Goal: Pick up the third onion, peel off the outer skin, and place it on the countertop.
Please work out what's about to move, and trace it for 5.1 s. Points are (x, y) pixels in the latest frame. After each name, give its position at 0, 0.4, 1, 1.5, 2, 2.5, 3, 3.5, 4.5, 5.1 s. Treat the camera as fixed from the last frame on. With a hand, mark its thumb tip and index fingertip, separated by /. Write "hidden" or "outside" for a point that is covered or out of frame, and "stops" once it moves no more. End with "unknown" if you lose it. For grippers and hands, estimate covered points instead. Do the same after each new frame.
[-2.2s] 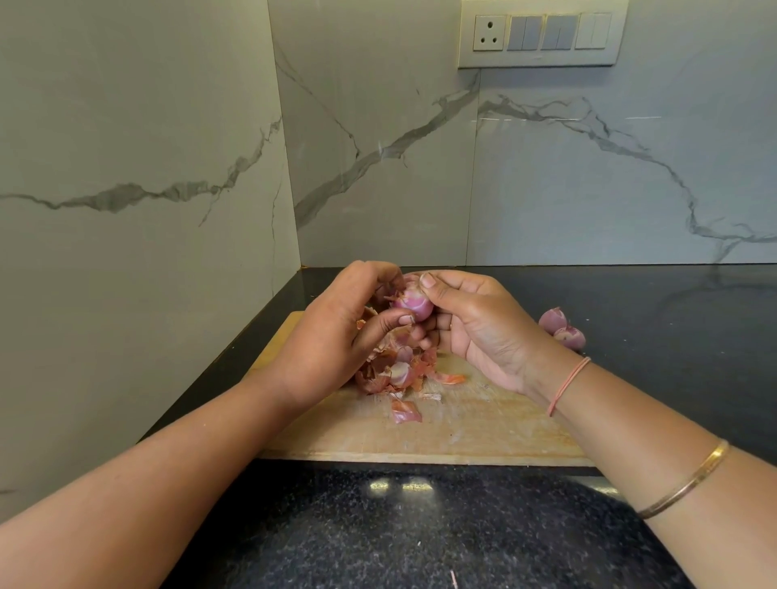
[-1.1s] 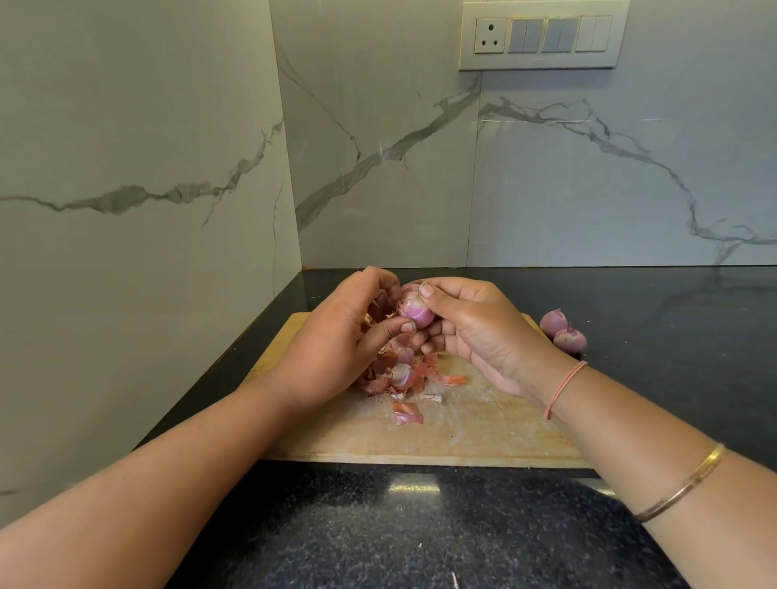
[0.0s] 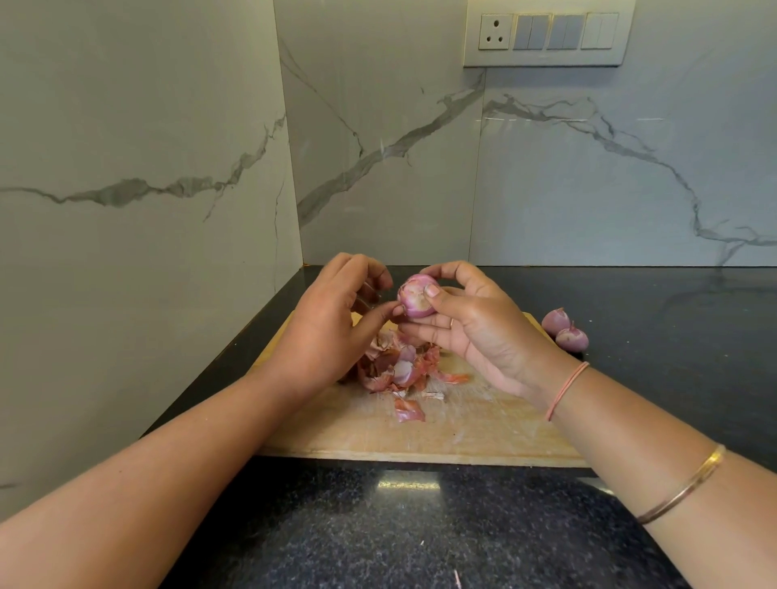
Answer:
round purple onion: (418, 296) (413, 301) (415, 302) (414, 310) (427, 295) (418, 308) (420, 318) (425, 311) (416, 295) (434, 310)
left hand: (397, 302)/(391, 287) (406, 313)/(406, 287) (407, 316)/(402, 295) (406, 326)/(399, 321) (390, 305)/(380, 304) (410, 318)/(427, 283) (411, 336)/(418, 311) (410, 324)/(405, 314) (381, 287)/(392, 294) (388, 289)/(365, 292)
right hand: (418, 291)/(415, 278) (415, 292)/(408, 283) (413, 292)/(407, 287) (410, 301)/(404, 293) (429, 288)/(424, 280) (424, 289)/(401, 293) (414, 298)/(398, 300) (419, 285)/(407, 302) (429, 303)/(405, 276) (424, 307)/(434, 293)

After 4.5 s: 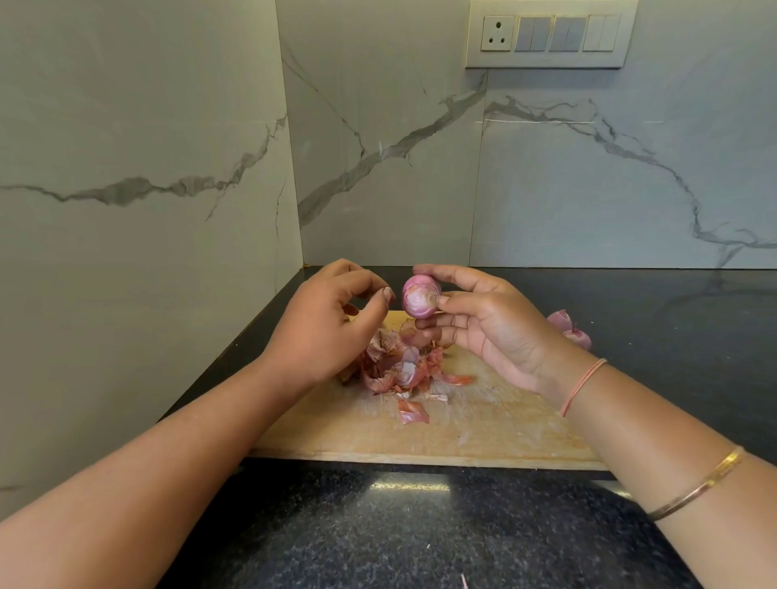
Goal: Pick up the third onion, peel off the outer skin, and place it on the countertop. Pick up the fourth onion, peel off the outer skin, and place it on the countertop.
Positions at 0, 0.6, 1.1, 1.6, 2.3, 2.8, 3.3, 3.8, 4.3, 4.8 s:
round purple onion: (421, 296) (439, 311) (485, 307) (592, 334) (609, 364) stops
left hand: (385, 288)/(396, 295) (392, 290)/(369, 293) (377, 302)/(362, 291) (372, 291)/(376, 285) (362, 301)/(347, 302) (354, 291)/(350, 296) (353, 292)/(358, 261) (368, 328)/(367, 331) (378, 328)/(377, 330) (400, 327)/(399, 307)
right hand: (433, 305)/(409, 277) (428, 308)/(438, 294) (458, 321)/(465, 280) (548, 335)/(574, 330) (559, 362)/(596, 359) (547, 359)/(579, 345) (462, 336)/(483, 316) (397, 353)/(397, 321) (460, 326)/(442, 338) (425, 327)/(401, 291)

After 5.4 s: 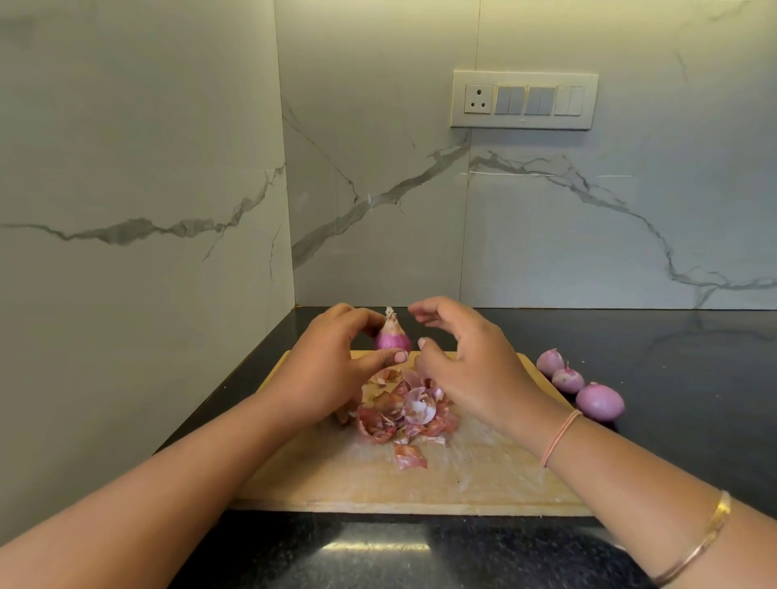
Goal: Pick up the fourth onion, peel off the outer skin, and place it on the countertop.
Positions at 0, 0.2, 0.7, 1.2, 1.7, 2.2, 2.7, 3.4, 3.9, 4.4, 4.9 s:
purple onion with dry stem: (392, 338) (396, 324) (413, 333) (411, 345) (408, 345) (409, 348) (400, 349) (408, 354) (403, 352) (420, 336) (420, 343)
left hand: (406, 353)/(394, 324) (413, 343)/(402, 303) (401, 321)/(404, 313) (402, 322)/(404, 329) (382, 326)/(389, 332) (382, 326)/(390, 329) (368, 310)/(370, 316) (383, 333)/(346, 313) (376, 323)/(373, 304) (361, 312)/(378, 315) (391, 320)/(396, 324)
right hand: (419, 337)/(403, 306) (405, 324)/(397, 305) (398, 338)/(402, 308) (379, 356)/(395, 329) (382, 355)/(394, 325) (387, 357)/(394, 326) (399, 344)/(390, 321) (380, 366)/(394, 326) (401, 341)/(386, 329) (413, 319)/(405, 318) (399, 346)/(395, 318)

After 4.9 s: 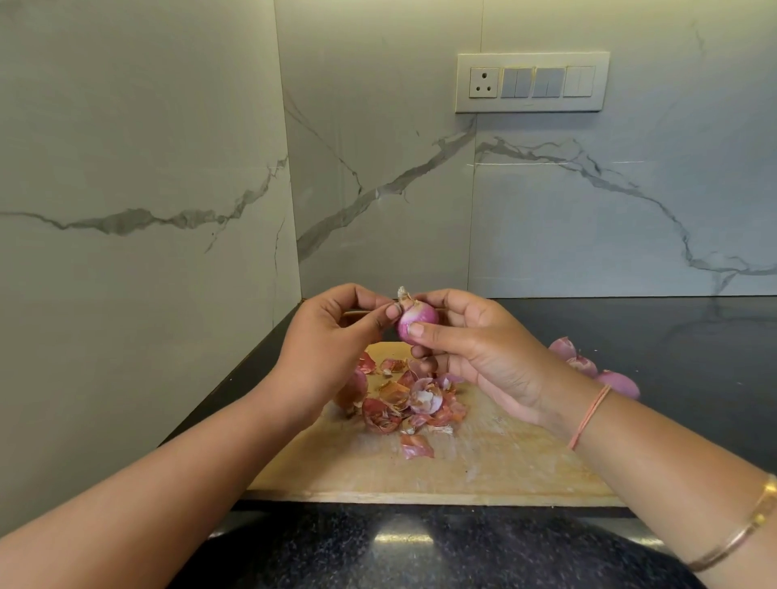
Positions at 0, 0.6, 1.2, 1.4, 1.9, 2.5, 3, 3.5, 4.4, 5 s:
left hand: (395, 308)/(400, 312) (376, 306)/(378, 312) (371, 305)/(372, 310) (361, 306)/(364, 310) (394, 310)/(407, 309) (390, 323)/(389, 327) (385, 312)/(383, 319) (382, 308)/(374, 318) (401, 317)/(408, 313) (398, 317)/(396, 330)
right hand: (403, 334)/(398, 306) (413, 325)/(402, 307) (420, 307)/(403, 296) (429, 298)/(406, 298) (426, 304)/(404, 298) (413, 316)/(394, 305) (407, 324)/(393, 309) (413, 317)/(390, 311) (416, 335)/(409, 309) (410, 335)/(401, 318)

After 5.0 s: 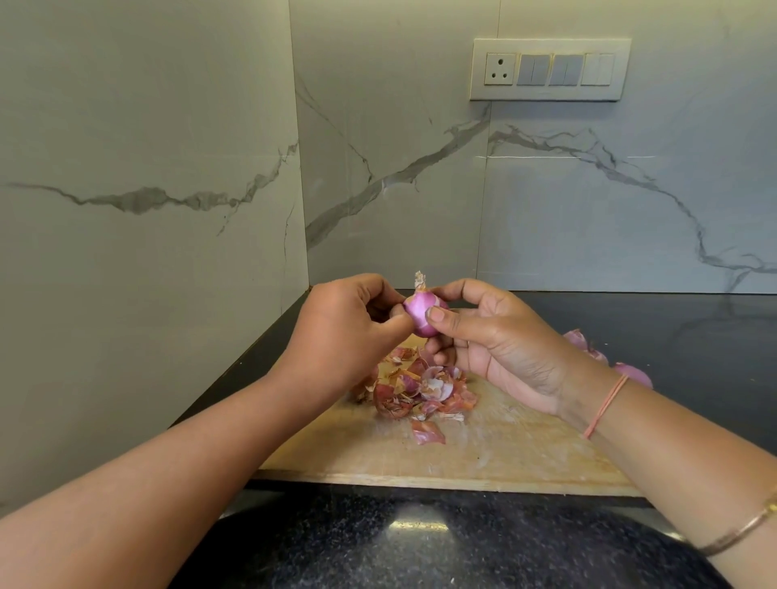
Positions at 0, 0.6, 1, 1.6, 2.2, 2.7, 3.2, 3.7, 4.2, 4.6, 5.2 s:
purple onion with dry stem: (425, 312) (436, 309) (432, 313) (427, 320) (447, 310) (438, 315) (430, 313) (433, 314) (442, 311) (436, 315) (434, 318)
left hand: (412, 304)/(409, 317) (410, 307)/(409, 320) (396, 301)/(397, 313) (387, 301)/(385, 308) (387, 305)/(392, 306) (426, 312)/(423, 301) (409, 314)/(413, 298) (396, 306)/(405, 300) (418, 307)/(419, 304) (403, 301)/(408, 310) (378, 298)/(378, 306)
right hand: (425, 321)/(415, 305) (426, 313)/(416, 293) (421, 320)/(422, 302) (433, 316)/(402, 315) (445, 284)/(416, 294) (425, 314)/(410, 309) (436, 306)/(415, 311) (442, 295)/(407, 313) (431, 318)/(417, 297) (431, 326)/(425, 304) (424, 313)/(409, 303)

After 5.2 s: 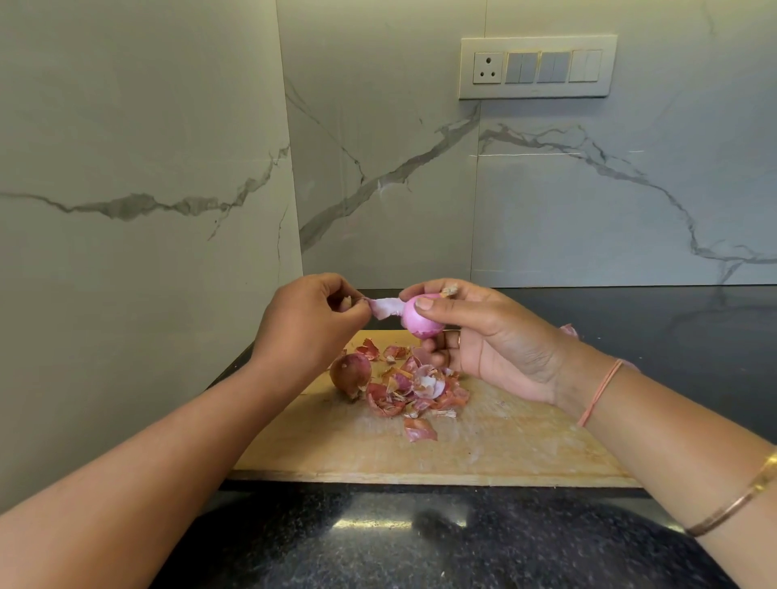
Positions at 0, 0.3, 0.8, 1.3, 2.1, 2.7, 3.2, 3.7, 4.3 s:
purple onion with dry stem: (424, 316) (440, 316) (445, 320) (451, 312) (434, 310) (419, 318) (410, 327) (411, 321) (410, 318)
pink strip of onion skin: (384, 307) (389, 310) (390, 311) (391, 306) (405, 373) (400, 366) stops
left hand: (369, 297)/(370, 306) (368, 300)/(369, 309) (360, 301)/(362, 312) (354, 296)/(351, 305) (422, 347)/(415, 343) (396, 303)/(404, 307) (392, 312)/(397, 315) (389, 309)/(397, 312) (386, 292)/(392, 297)
right hand: (413, 311)/(399, 302) (416, 319)/(422, 306) (418, 312)/(427, 305) (443, 308)/(446, 298) (418, 327)/(423, 296) (386, 345)/(413, 302) (380, 354)/(409, 318) (387, 343)/(402, 312) (402, 331)/(401, 306)

